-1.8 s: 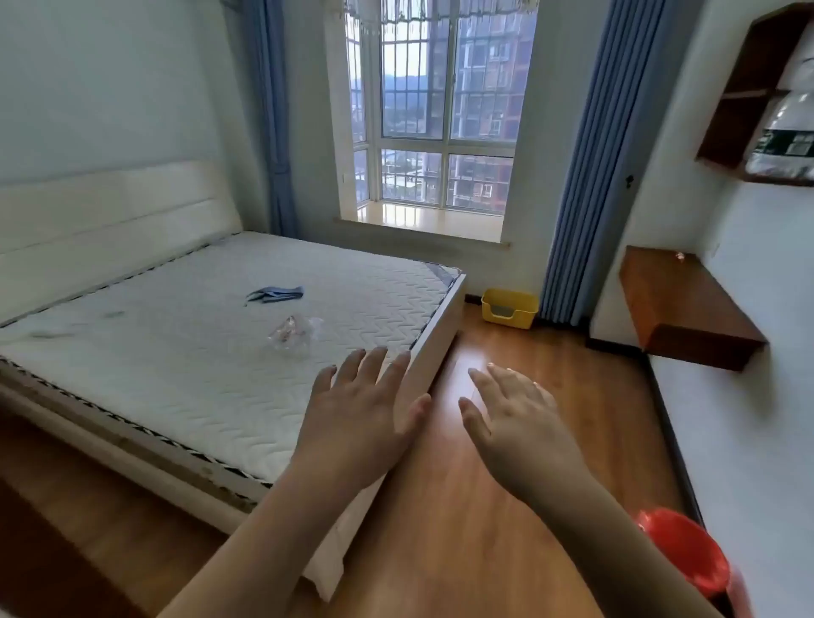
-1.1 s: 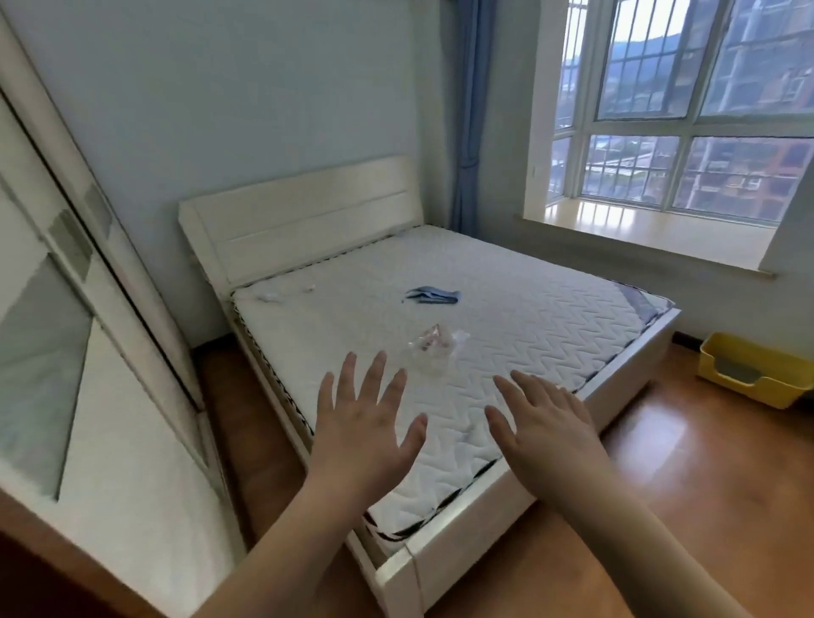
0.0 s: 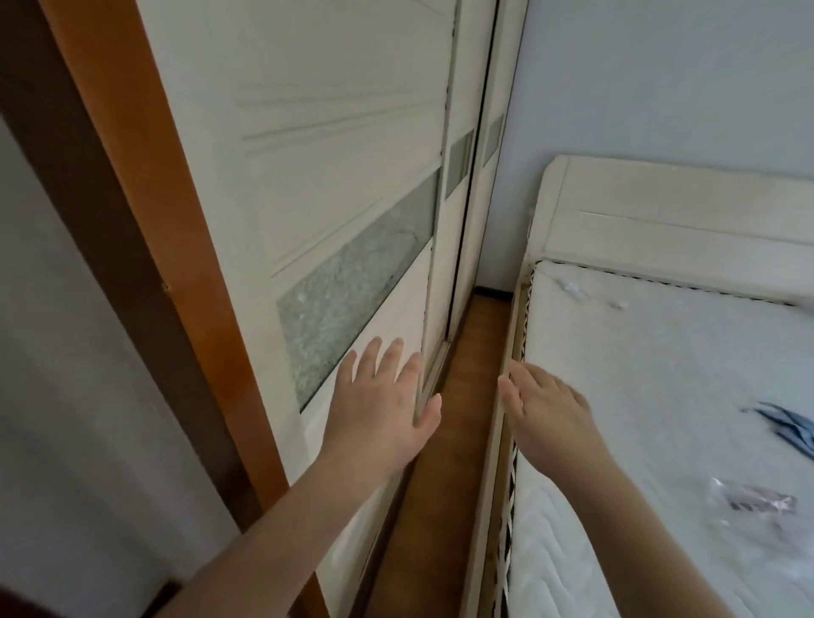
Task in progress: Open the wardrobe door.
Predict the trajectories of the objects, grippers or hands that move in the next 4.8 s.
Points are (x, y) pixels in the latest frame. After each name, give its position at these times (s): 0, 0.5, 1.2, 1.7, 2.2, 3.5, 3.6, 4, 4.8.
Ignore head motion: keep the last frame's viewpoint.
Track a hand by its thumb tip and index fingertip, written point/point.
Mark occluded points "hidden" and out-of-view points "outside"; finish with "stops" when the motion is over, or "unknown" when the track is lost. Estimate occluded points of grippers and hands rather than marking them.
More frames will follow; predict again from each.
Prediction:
white sliding wardrobe door: (356, 229) (356, 229) (384, 205) (404, 194) (428, 186) (413, 159) (416, 156) (427, 148) (449, 117)
left hand: (439, 388)/(417, 342) (411, 366)/(374, 337) (353, 387)/(325, 355) (358, 344)/(336, 302) (349, 319)/(307, 255) (359, 296)/(327, 231) (364, 288)/(334, 225) (397, 258)/(366, 203) (435, 216)/(410, 185)
right hand: (506, 376)/(504, 356) (418, 317)/(410, 295) (333, 256)/(352, 238) (353, 237)/(366, 222) (352, 174)/(351, 99) (323, 172)/(321, 104) (330, 168)/(328, 102) (361, 151)/(363, 96) (416, 130)/(419, 91)

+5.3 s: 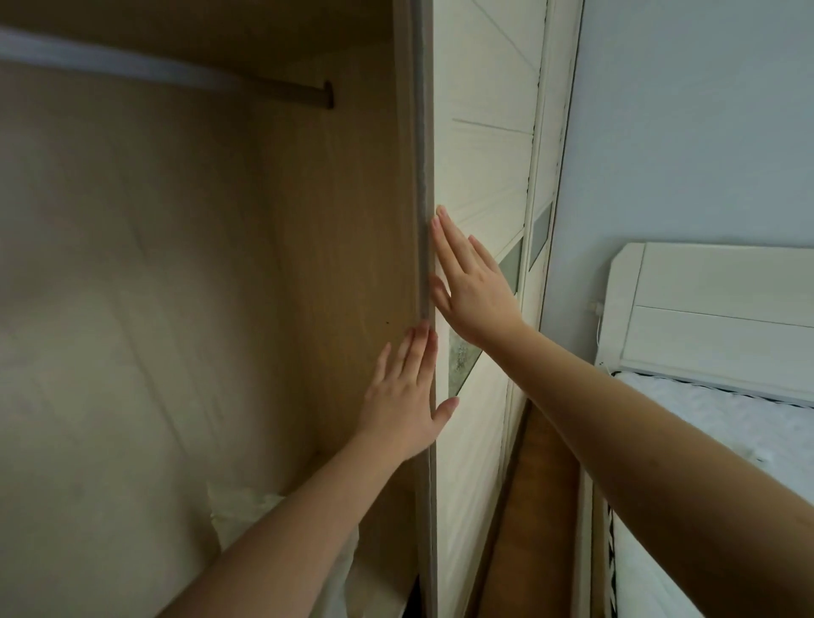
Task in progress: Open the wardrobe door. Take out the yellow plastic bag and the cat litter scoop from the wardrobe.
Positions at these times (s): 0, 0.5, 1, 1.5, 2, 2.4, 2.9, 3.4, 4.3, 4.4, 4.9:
white sliding wardrobe door: (485, 257) (492, 254) (449, 565) stops
left hand: (463, 394)/(436, 328) (436, 384)/(421, 327) (243, 514)/(208, 468) outside/(112, 610) outside outside outside outside outside outside outside
right hand: (432, 272)/(435, 221) (437, 269)/(448, 213) (307, 396)/(314, 339) (198, 573)/(203, 511) outside/(183, 589) outside outside outside outside outside outside

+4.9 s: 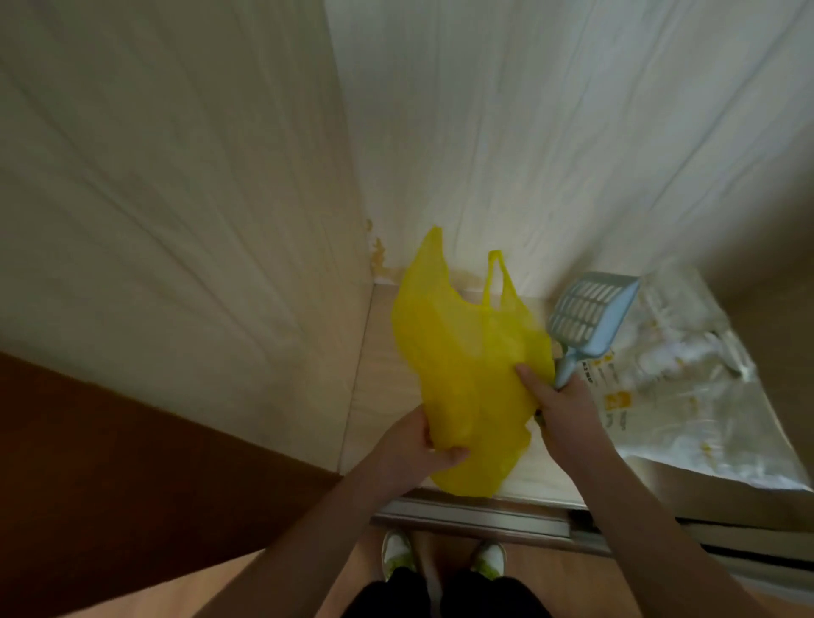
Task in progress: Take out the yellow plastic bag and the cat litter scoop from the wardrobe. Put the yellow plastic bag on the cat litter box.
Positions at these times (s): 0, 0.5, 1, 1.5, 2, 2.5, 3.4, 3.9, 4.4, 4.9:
yellow plastic bag: (471, 380) (512, 386) (535, 407) (504, 391) (477, 392) (464, 415) outside outside outside outside
gray-blue cat litter scoop: (585, 331) (654, 327) (643, 328) (680, 313) (679, 341) (603, 350) outside outside outside outside
left hand: (474, 446)/(461, 399) (477, 344)/(426, 277) (487, 392)/(498, 352) (444, 378)/(442, 367) (558, 420)/(503, 328) (473, 487)/(471, 461) outside outside outside outside
right hand: (517, 361)/(520, 367) (577, 380)/(575, 351) (590, 376)/(594, 375) (618, 364)/(626, 364) (611, 396)/(610, 379) (546, 423)/(569, 430) outside outside outside outside

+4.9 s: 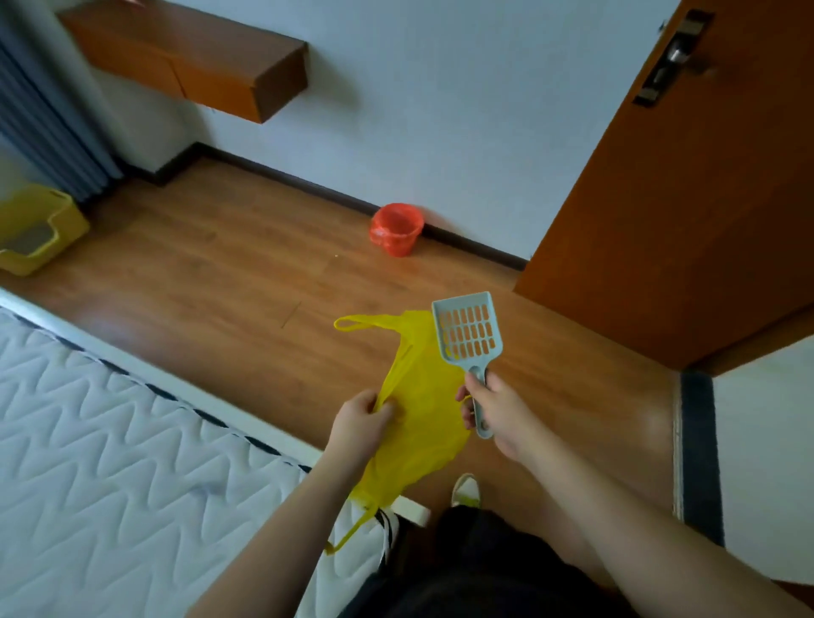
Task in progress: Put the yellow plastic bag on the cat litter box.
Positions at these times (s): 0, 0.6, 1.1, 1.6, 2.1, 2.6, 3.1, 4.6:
yellow plastic bag: (413, 408) (410, 297) (416, 241) (312, 237) (200, 213) (164, 153) (121, 137) outside
gray-blue cat litter scoop: (471, 347) (446, 240) (423, 185) (301, 172) (202, 148) (164, 100) (131, 81) outside
left hand: (391, 403)/(399, 405) (385, 285)/(391, 286) (411, 240)/(406, 237) (293, 235)/(296, 236) (162, 205)/(167, 210) (135, 148)/(140, 156) (80, 143)/(85, 150) outside
right hand: (465, 376)/(458, 381) (442, 257)/(436, 264) (406, 200)/(414, 223) (298, 211)/(312, 204) (199, 178)/(211, 185) (165, 126)/(173, 122) (131, 108)/(127, 106) outside

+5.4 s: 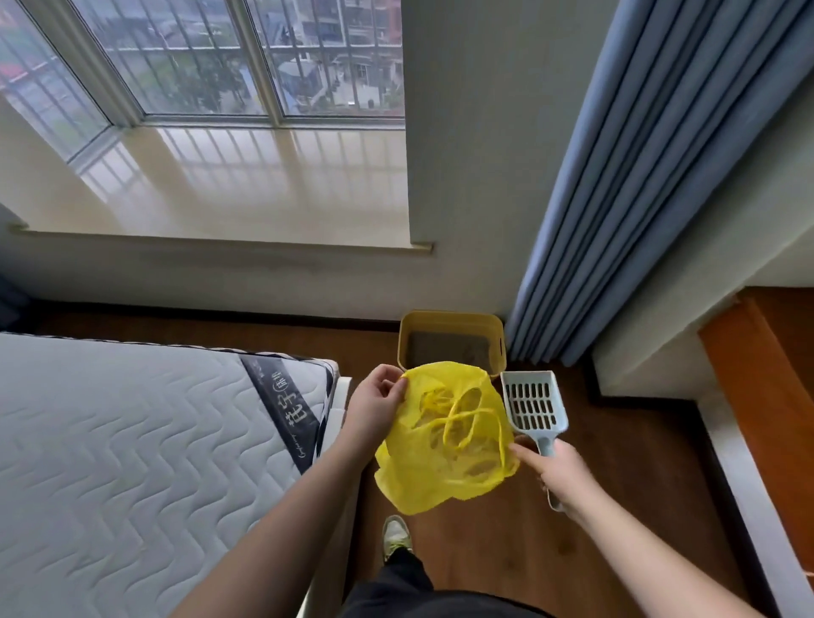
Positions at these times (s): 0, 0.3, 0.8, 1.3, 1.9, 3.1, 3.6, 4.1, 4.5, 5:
yellow plastic bag: (445, 433) (402, 381) (413, 370) (440, 380) (455, 363) (463, 351) (455, 345) (443, 354) (453, 370) (437, 371)
gray-blue cat litter scoop: (537, 418) (492, 339) (482, 319) (476, 311) (499, 300) (534, 318) (533, 317) (532, 322) (526, 325) (506, 314)
left hand: (406, 375)/(409, 376) (421, 353)/(420, 358) (417, 314)/(420, 325) (388, 335)/(395, 338) (415, 325)/(412, 331) (440, 341)/(425, 297) (389, 358)/(392, 348) (352, 320)/(367, 321) (424, 320)/(425, 296) (407, 333)/(402, 337)
right hand: (512, 446)/(519, 443) (459, 376)/(478, 372) (469, 357)/(469, 356) (481, 351)/(495, 351) (474, 342)/(487, 335) (512, 341)/(516, 334) (511, 339)/(514, 337) (511, 348)/(520, 345) (505, 350)/(513, 344) (484, 347)/(486, 338)

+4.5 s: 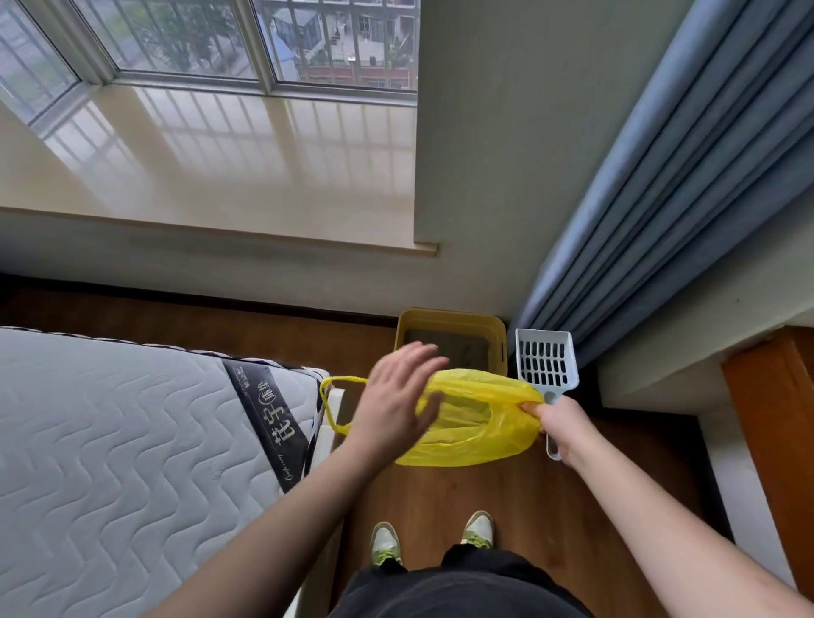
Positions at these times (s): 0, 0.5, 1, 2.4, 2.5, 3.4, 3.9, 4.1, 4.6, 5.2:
yellow plastic bag: (460, 418) (445, 431) (429, 416) (457, 435) (459, 438) (452, 429) (443, 425) (425, 423) (412, 433) (417, 440)
gray-blue cat litter scoop: (547, 373) (528, 367) (488, 355) (496, 366) (505, 361) (512, 366) (518, 374) (520, 360) (451, 393) (463, 407)
left hand: (436, 386)/(437, 352) (412, 383)/(405, 385) (408, 374)/(400, 387) (439, 388)/(434, 398) (448, 392)/(452, 398) (397, 435)/(410, 367) (386, 435)/(403, 403) (371, 441)/(391, 386) (371, 436)/(387, 382) (371, 430)/(386, 381)
right hand: (521, 402)/(529, 391) (501, 408)/(501, 391) (471, 396)/(482, 363) (475, 406)/(504, 379) (493, 401)/(511, 389) (508, 416)/(507, 406) (506, 416)/(508, 409) (493, 395)/(505, 395) (470, 429)/(468, 412) (495, 438)/(489, 428)

